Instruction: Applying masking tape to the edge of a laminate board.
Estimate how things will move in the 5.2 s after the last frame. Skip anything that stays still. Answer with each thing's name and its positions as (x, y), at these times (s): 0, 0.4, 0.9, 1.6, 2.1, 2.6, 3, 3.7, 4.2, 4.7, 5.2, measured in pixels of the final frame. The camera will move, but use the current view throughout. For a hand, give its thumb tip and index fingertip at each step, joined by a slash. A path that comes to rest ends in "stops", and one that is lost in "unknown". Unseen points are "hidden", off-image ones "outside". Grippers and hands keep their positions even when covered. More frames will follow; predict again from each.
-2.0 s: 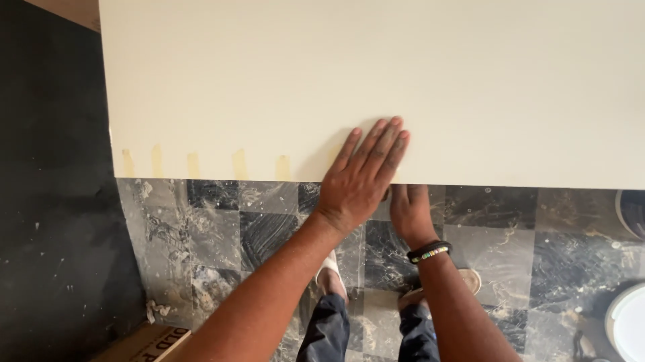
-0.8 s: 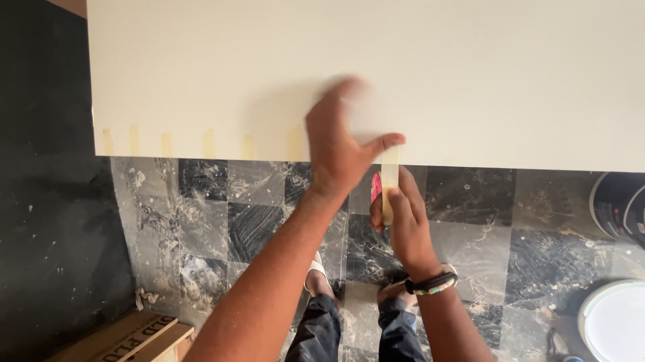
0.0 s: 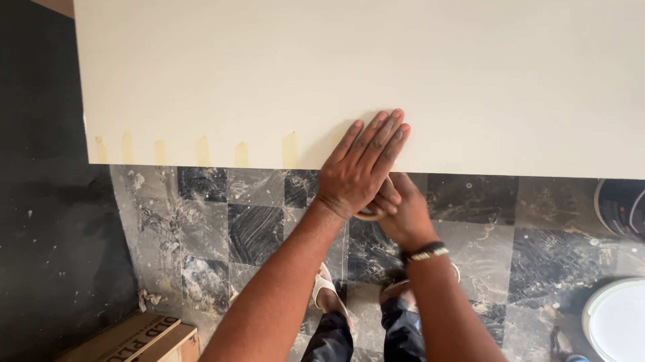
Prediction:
roll of masking tape: (371, 203) (374, 207) (411, 243) (425, 210) (413, 223) (397, 239) (440, 260) (439, 236) (433, 213) (421, 234) (459, 243)
left hand: (397, 156)/(407, 123) (350, 179)/(370, 143) (429, 232)/(417, 228) (466, 183)/(437, 136) (431, 187)/(451, 158) (385, 184)/(402, 152) (446, 253)/(433, 215) (471, 177)/(439, 153) (459, 213)/(463, 153) (446, 187)/(467, 156) (413, 225)/(408, 191)
right hand: (400, 172)/(386, 180) (400, 186)/(385, 170) (410, 259)/(427, 205) (439, 189)/(423, 194) (431, 191)/(418, 204) (415, 216)/(406, 199) (423, 273)/(448, 213) (454, 221)/(433, 202) (442, 198)/(429, 199) (453, 202)/(445, 216) (484, 234)/(463, 215)

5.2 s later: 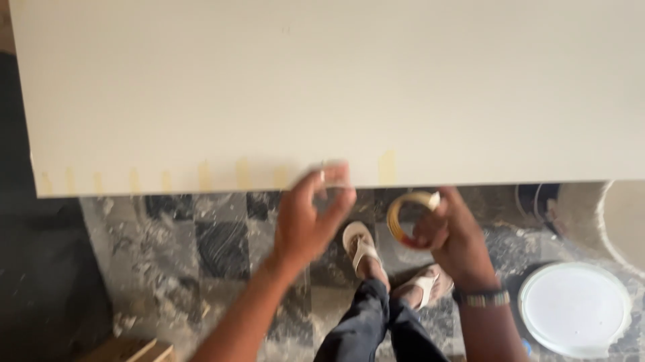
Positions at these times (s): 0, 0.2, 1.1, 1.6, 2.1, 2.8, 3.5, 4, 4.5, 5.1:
roll of masking tape: (414, 220) (423, 244) (407, 206) (390, 225) (405, 242) (466, 254) (420, 207) (421, 224) (421, 239) (412, 224)
left hand: (362, 200)/(356, 171) (435, 238)/(426, 211) (428, 177)/(410, 148) (406, 180)/(418, 150) (396, 190)/(414, 153) (476, 239)/(461, 232) (450, 159)/(423, 128) (427, 173)/(441, 145) (428, 185)/(446, 146) (436, 185)/(441, 144)
right hand: (434, 209)/(417, 195) (421, 258)/(431, 204) (414, 190)/(402, 194) (405, 191)/(404, 212) (423, 214)/(407, 204) (464, 266)/(465, 211) (425, 192)/(414, 199) (424, 184)/(413, 204) (427, 228)/(426, 204) (415, 193)/(406, 193)

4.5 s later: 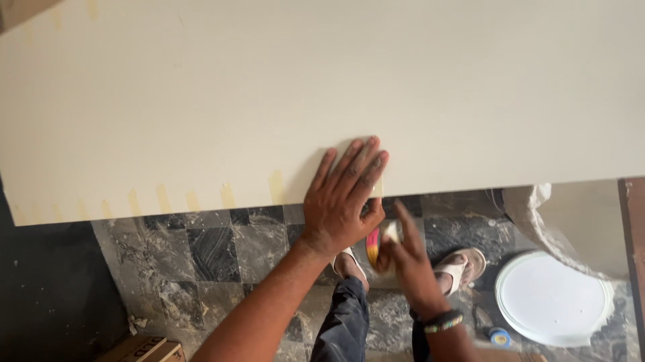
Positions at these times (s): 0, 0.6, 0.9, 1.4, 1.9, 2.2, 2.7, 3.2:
roll of masking tape: (384, 244) (370, 230) (363, 223) (371, 222) (378, 222) (417, 239) (446, 250) hidden
left hand: (375, 192)/(382, 154) (367, 196)/(373, 154) (385, 200)/(376, 150) (373, 189)/(380, 151) (356, 191)/(388, 158) (403, 242)/(393, 203) (464, 212)/(452, 209) (462, 181)/(448, 130)
right hand: (388, 233)/(389, 208) (370, 199)/(362, 200) (374, 200)/(364, 198) (364, 182)/(361, 167) (388, 210)/(378, 194) (415, 257)/(430, 201) (449, 243)/(440, 201) (437, 188)/(428, 186)

